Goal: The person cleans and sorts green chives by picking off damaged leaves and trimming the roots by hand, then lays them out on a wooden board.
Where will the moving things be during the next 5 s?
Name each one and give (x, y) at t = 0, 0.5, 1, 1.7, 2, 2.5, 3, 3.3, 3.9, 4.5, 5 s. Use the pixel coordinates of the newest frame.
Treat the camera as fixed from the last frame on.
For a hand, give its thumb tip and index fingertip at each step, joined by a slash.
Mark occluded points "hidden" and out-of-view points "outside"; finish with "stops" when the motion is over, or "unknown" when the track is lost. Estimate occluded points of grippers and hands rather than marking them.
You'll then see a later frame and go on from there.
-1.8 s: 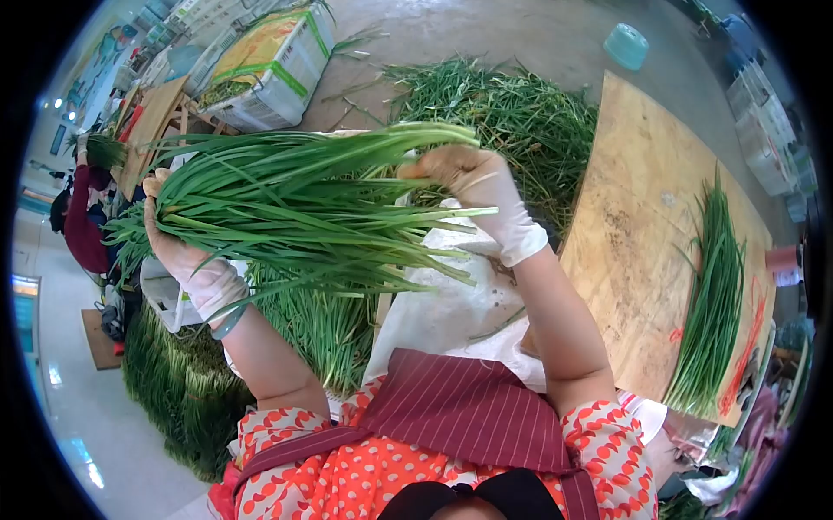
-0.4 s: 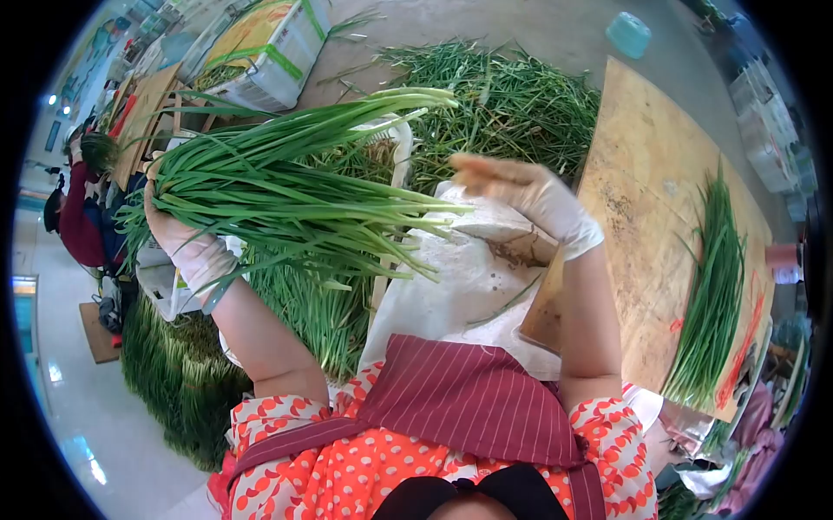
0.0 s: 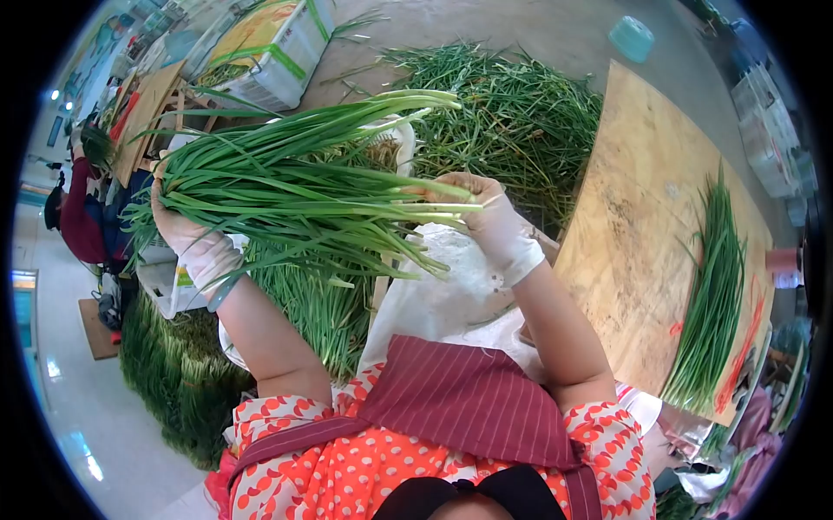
large bunch of green chives: (286, 185) (281, 183) (291, 178) (324, 71) (335, 66) (376, 58) (348, 80) (306, 77) (318, 61) (411, 27) (350, 63)
left hand: (156, 186)/(162, 163) (157, 181)/(161, 157) (152, 168)/(158, 145) (170, 36)/(192, 8) (205, 14)/outside (205, 8)/outside (237, 16)/(228, 3) (209, 4)/outside outside outside outside
right hand: (430, 191)/(417, 181) (440, 173)/(426, 168) (464, 134)/(454, 149) (335, 236)/(372, 159) (338, 263)/(383, 181) (282, 132)/(317, 91) (346, 179)/(346, 180) (412, 306)/(413, 311) (486, 163)/(481, 157) (387, 109)/(409, 85) (475, 161)/(462, 152)

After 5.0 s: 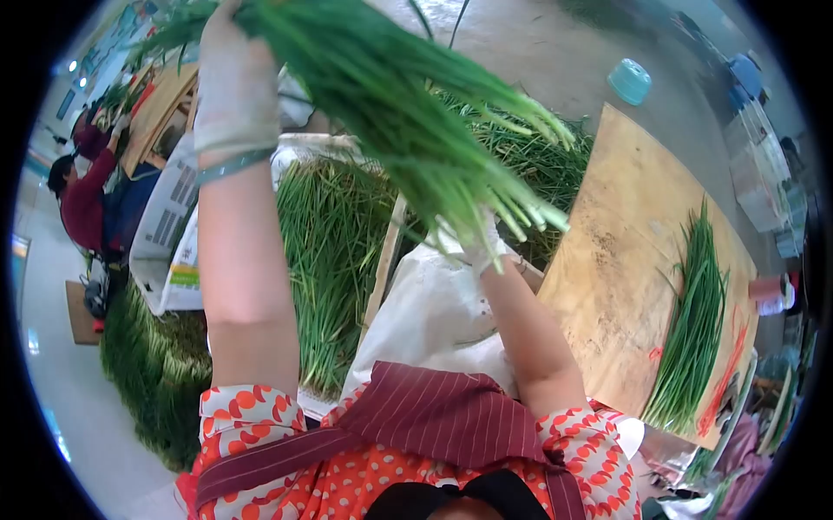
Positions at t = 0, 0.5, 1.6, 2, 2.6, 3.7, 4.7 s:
large bunch of green chives: (371, 91) (268, 125) (274, 166) (283, 156) (292, 160) (279, 151) (281, 153)
left hand: outside (153, 82)/(163, 69) (159, 137)/(164, 131) (173, 138)/(185, 126) (175, 139)/(179, 127) (165, 143)/(168, 137) (166, 140)/(169, 128)
right hand: (468, 189)/(457, 181) (553, 152)/(568, 134) (536, 306)/(517, 278) (488, 238)/(480, 205) (406, 170)/(401, 170) (406, 217)/(402, 202) (362, 247)/(365, 229)

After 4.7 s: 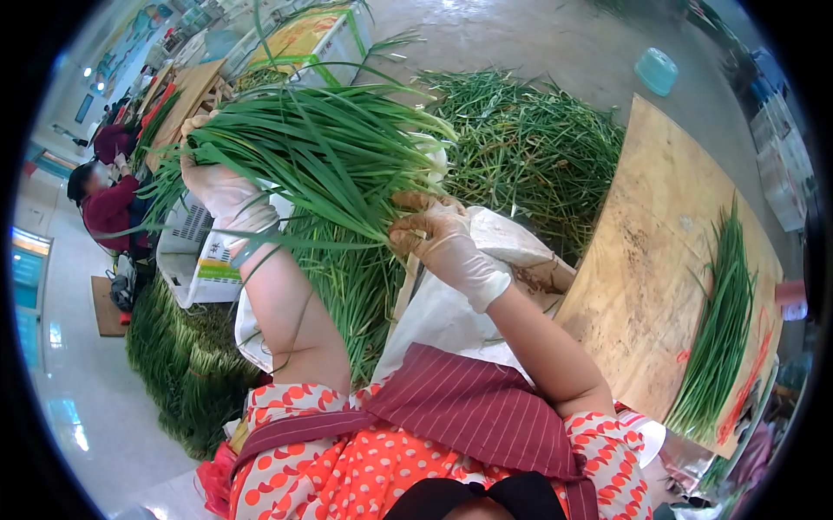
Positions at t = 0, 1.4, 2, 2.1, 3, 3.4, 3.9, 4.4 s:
large bunch of green chives: (306, 149) (307, 173) (314, 163) (314, 170) (324, 125) (339, 120) (350, 114) (365, 114)
left hand: (186, 141)/(189, 129) (195, 154)/(200, 148) (194, 162)/(194, 155) (198, 168)/(204, 152) (208, 101)/(223, 97) (235, 85)/(244, 84) (214, 87)/(233, 71) (222, 82)/(243, 68)
right hand: (390, 243)/(393, 225) (551, 170)/(544, 178) (444, 175)/(441, 166) (451, 168)/(438, 165) (436, 221)/(412, 214) (422, 223)/(405, 209) (429, 211)/(410, 193) (394, 230)/(397, 200)

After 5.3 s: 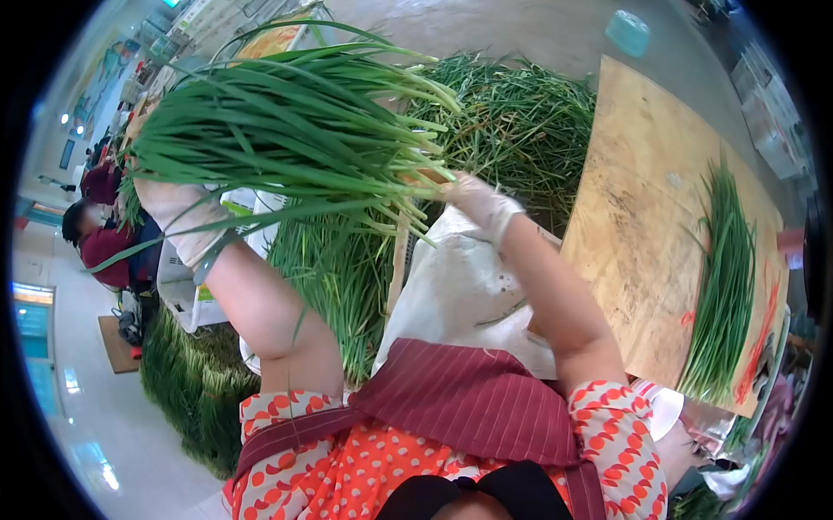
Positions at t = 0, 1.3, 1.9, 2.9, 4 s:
large bunch of green chives: (280, 130) (266, 237) (275, 241) (446, 60) (593, 206)
left hand: (151, 134)/(164, 113) (133, 254)/(137, 255) (143, 253)/(149, 248) outside (531, 100)/(537, 97)
right hand: (416, 188)/(411, 174) (501, 126)/(507, 76) (478, 150)/(469, 150) (710, 209)/(728, 180) (624, 240)/(630, 203)

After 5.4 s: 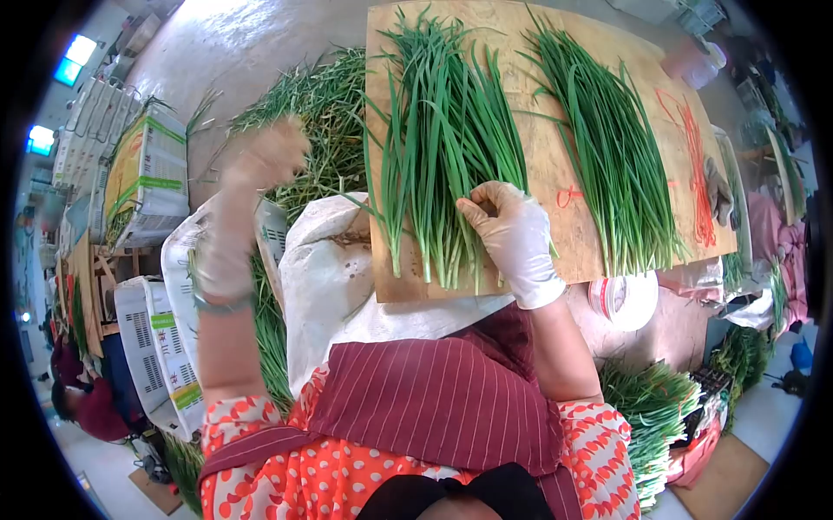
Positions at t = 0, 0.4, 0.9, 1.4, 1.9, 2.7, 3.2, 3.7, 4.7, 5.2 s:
large bunch of green chives: (442, 143) (442, 143) (436, 129) (384, 119) (301, 83) (261, 71) (427, 127) (435, 138) (449, 132) (444, 134)
left hand: (283, 142)/(302, 123) (426, 208)/(370, 143) (435, 218)/(387, 181) (380, 177)/(377, 162) (316, 123)/(307, 111) (302, 143)/(296, 120) (411, 195)/(409, 172) (418, 189)/(387, 148) (433, 179)/(372, 134) (470, 172)/(385, 122)
right hand: (464, 204)/(478, 205) (507, 215)/(522, 210) (455, 212)/(518, 148) (392, 179)/(418, 155) (337, 113)/(341, 117) (322, 128)/(346, 85) (495, 177)/(519, 145) (513, 184)/(535, 147) (477, 204)/(496, 201) (474, 207)/(487, 204)

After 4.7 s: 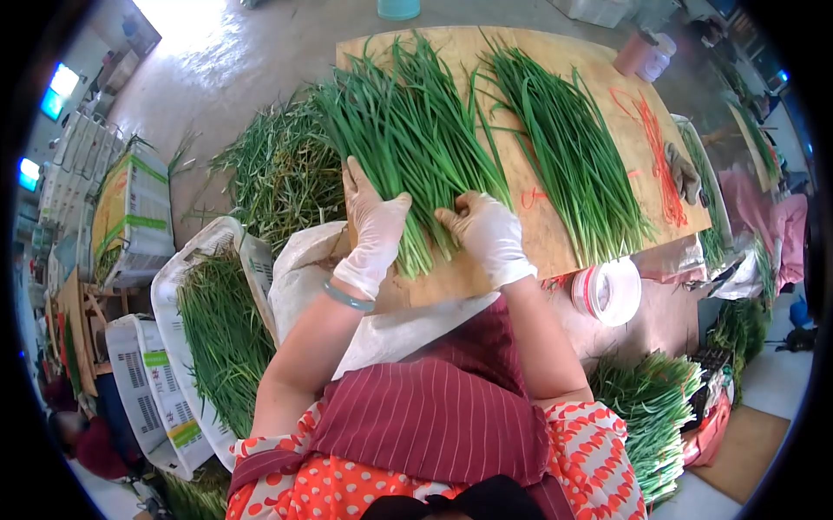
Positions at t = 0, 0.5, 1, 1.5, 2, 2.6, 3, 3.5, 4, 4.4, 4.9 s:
left hand: (404, 195)/(347, 158) (436, 184)/(357, 146) (434, 192)/(367, 143) (423, 187)/(362, 147) (419, 189)/(361, 149) (427, 187)/(358, 149) (423, 189)/(365, 150) (384, 196)/(342, 156) (389, 194)/(347, 158) (390, 193)/(347, 157) (441, 194)/(370, 148)
right hand: (445, 212)/(463, 208) (443, 214)/(455, 211) (470, 244)/(484, 243) (431, 239)/(459, 233) (451, 235)/(448, 235) (443, 270)/(460, 266) (480, 255)/(467, 257) (448, 208)/(454, 205) (445, 238)/(471, 220) (477, 220)/(483, 222) (497, 202)/(490, 207)

